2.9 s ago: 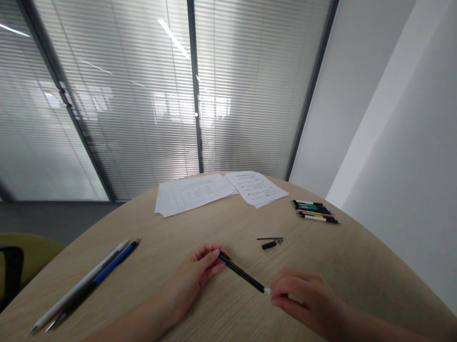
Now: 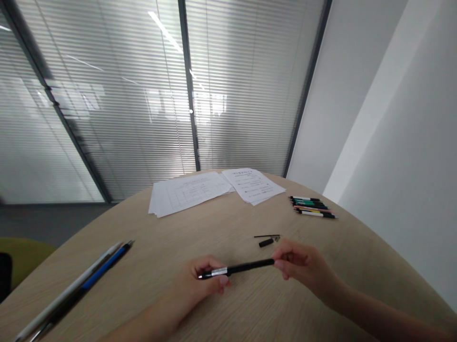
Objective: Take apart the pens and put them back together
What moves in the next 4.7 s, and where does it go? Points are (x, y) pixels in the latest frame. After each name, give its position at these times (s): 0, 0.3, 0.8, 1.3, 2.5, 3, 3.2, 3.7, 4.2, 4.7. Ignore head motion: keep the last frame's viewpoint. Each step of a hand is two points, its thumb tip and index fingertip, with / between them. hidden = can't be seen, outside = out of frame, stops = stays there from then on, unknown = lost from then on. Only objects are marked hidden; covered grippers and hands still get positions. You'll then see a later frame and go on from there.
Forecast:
black pen barrel: (237, 269) (240, 275) (214, 259) (232, 273) (221, 251) (217, 242) (218, 244) (224, 250) (230, 259) (218, 245)
thin pen refill: (266, 236) (266, 236) (266, 236) (266, 236) (269, 235) (264, 244) (266, 239) (262, 244) (260, 252) (237, 229)
left hand: (230, 278)/(225, 282) (235, 289)/(231, 302) (221, 273)/(227, 269) (214, 272)/(226, 267) (212, 258)/(215, 255) (201, 248)/(207, 245) (202, 249)/(207, 246) (206, 254)/(212, 251) (214, 265)/(220, 262) (210, 258)/(214, 254)
right hand: (273, 264)/(274, 263) (278, 273)/(267, 260) (283, 226)/(279, 222) (284, 234)/(277, 235) (283, 234)/(282, 238) (284, 241)/(281, 247) (283, 240)/(281, 245) (284, 244)/(278, 245) (286, 266)/(274, 262) (289, 237)/(276, 232)

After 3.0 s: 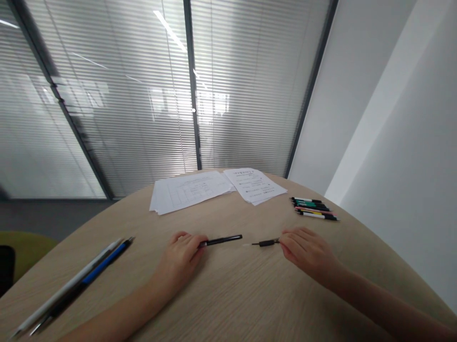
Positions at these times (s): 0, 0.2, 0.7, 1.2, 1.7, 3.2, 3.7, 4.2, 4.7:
black pen barrel: (218, 241) (218, 242) (225, 249) (231, 258) (218, 244) (233, 257) (234, 259) (237, 262) (241, 269)
thin pen refill: (266, 243) (267, 239) (264, 244) (261, 252) (239, 229) (262, 252) (263, 255) hidden hidden
small pen spring: hidden hidden hidden hidden (279, 239) (273, 252) (273, 253) (269, 257) (271, 267)
left hand: (202, 246)/(207, 243) (202, 247)/(208, 245) (206, 252)/(213, 250) (214, 264)/(220, 261) (210, 256)/(215, 253) (212, 261)/(219, 259) (213, 262)/(221, 261) (216, 264)/(222, 262) (217, 268)/(226, 268)
right hand: (285, 242)/(282, 248) (284, 240)/(282, 246) (285, 245)/(278, 246) (287, 267)/(275, 262) (290, 238)/(277, 233) (292, 261)/(279, 256) (291, 265)/(280, 258) (288, 266)/(274, 262) (277, 270)/(269, 268)

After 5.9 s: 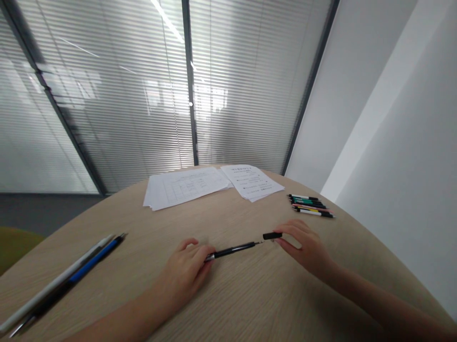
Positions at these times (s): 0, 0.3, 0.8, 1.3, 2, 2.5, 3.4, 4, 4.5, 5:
black pen barrel: (228, 251) (229, 252) (233, 259) (233, 260) (239, 281) (235, 264) (235, 262) (235, 263) (233, 265) (237, 267)
black pen grip sleeve: (272, 236) (273, 238) (268, 249) (268, 252) (258, 279) (253, 259) (252, 258) (252, 260) (245, 262) (255, 263)
silver pen tip cone: (272, 237) (272, 237) (272, 237) (272, 237) (272, 237) (272, 237) (274, 250) (273, 255) (262, 284) (271, 279)
left hand: (208, 260)/(215, 257) (208, 260)/(216, 257) (211, 265)/(219, 262) (210, 265)/(218, 263) (215, 279)/(227, 278) (211, 270)/(222, 267) (211, 268)/(222, 266) (213, 271)/(221, 266) (213, 270)/(222, 269) (214, 271)/(223, 271)
right hand: (278, 238)/(274, 235) (280, 240)/(275, 237) (277, 251)/(271, 249) (277, 252)/(271, 252) (266, 281)/(259, 278) (273, 260)/(265, 252) (275, 253)/(271, 253) (276, 255)/(273, 256) (270, 287)/(268, 290) (274, 276)/(271, 278)

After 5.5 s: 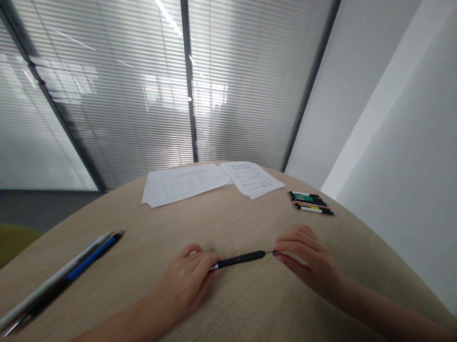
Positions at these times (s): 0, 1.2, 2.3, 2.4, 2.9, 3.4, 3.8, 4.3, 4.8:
black pen barrel: (236, 260) (238, 266) (240, 270) (241, 273) (237, 262) (241, 274) stops
black pen grip sleeve: (253, 256) (255, 265) (253, 269) (254, 270) (247, 260) (253, 273) stops
silver pen tip cone: (277, 253) (271, 264) (268, 269) (268, 269) (261, 256) (269, 272) stops
left hand: (213, 269)/(221, 265) (214, 267)/(223, 258) (220, 272)/(228, 270) (219, 272)/(227, 275) (213, 268)/(227, 266) (218, 273)/(227, 278) stops
right hand: (278, 254)/(276, 254) (270, 264)/(270, 268) (268, 259)/(279, 280) (269, 259)/(279, 281) (270, 264)/(263, 251) (266, 274)/(267, 277) (266, 280)/(265, 273) (267, 283)/(267, 278) (264, 283)/(266, 277)

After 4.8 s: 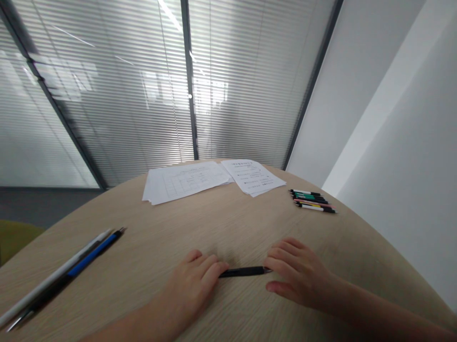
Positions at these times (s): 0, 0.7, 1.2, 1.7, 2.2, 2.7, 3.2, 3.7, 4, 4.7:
black pen barrel: (241, 272) (241, 276) (242, 282) (240, 247) (191, 265) (173, 282) (177, 282) (177, 272) (178, 273) (182, 275)
black pen grip sleeve: (253, 271) (253, 275) (254, 280) (257, 246) (194, 282) (175, 306) (184, 302) (184, 287) (185, 289) (190, 296)
silver pen tip cone: (268, 270) (269, 275) (268, 281) (270, 245) (196, 302) (173, 329) (187, 323) (190, 304) (191, 307) (195, 313)
left hand: (219, 272)/(228, 273) (219, 272)/(228, 274) (218, 278)/(229, 273) (213, 247)/(220, 247) (194, 231)/(196, 236) (185, 224)/(169, 253) (179, 228)/(164, 251) (178, 226)/(162, 247) (181, 225)/(164, 247) (180, 223)/(171, 250)
right hand: (265, 281)/(267, 274) (266, 276)/(271, 281) (266, 283)/(277, 300) (270, 246)/(279, 260) (266, 269)/(256, 265) (271, 235)/(267, 250) (270, 237)/(265, 252) (271, 247)/(271, 265) (280, 223)/(285, 243) (272, 236)/(280, 253)

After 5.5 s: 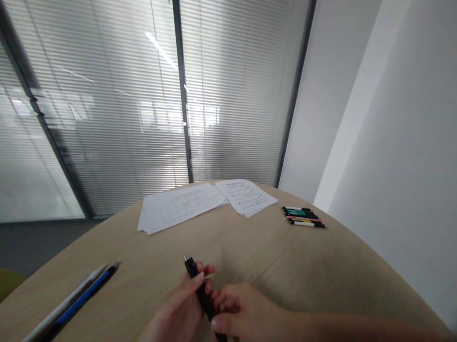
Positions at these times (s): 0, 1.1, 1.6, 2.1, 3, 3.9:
black pen barrel: (204, 298) (303, 225) (305, 226) (310, 231) stops
blue pen with black grip: (77, 303) (77, 303) (77, 303) (77, 307) (77, 313) (239, 273)
left hand: (204, 275)/(204, 268) (216, 304)/(221, 274) (215, 305)/(220, 278) (141, 266)/(141, 267) (127, 270)/(122, 281) (205, 261)/(213, 268)
right hand: (213, 332)/(209, 335) (320, 229)/(312, 227) (320, 227)/(311, 223) (275, 264)/(264, 263) (273, 278)/(259, 277) (267, 271)/(263, 286)

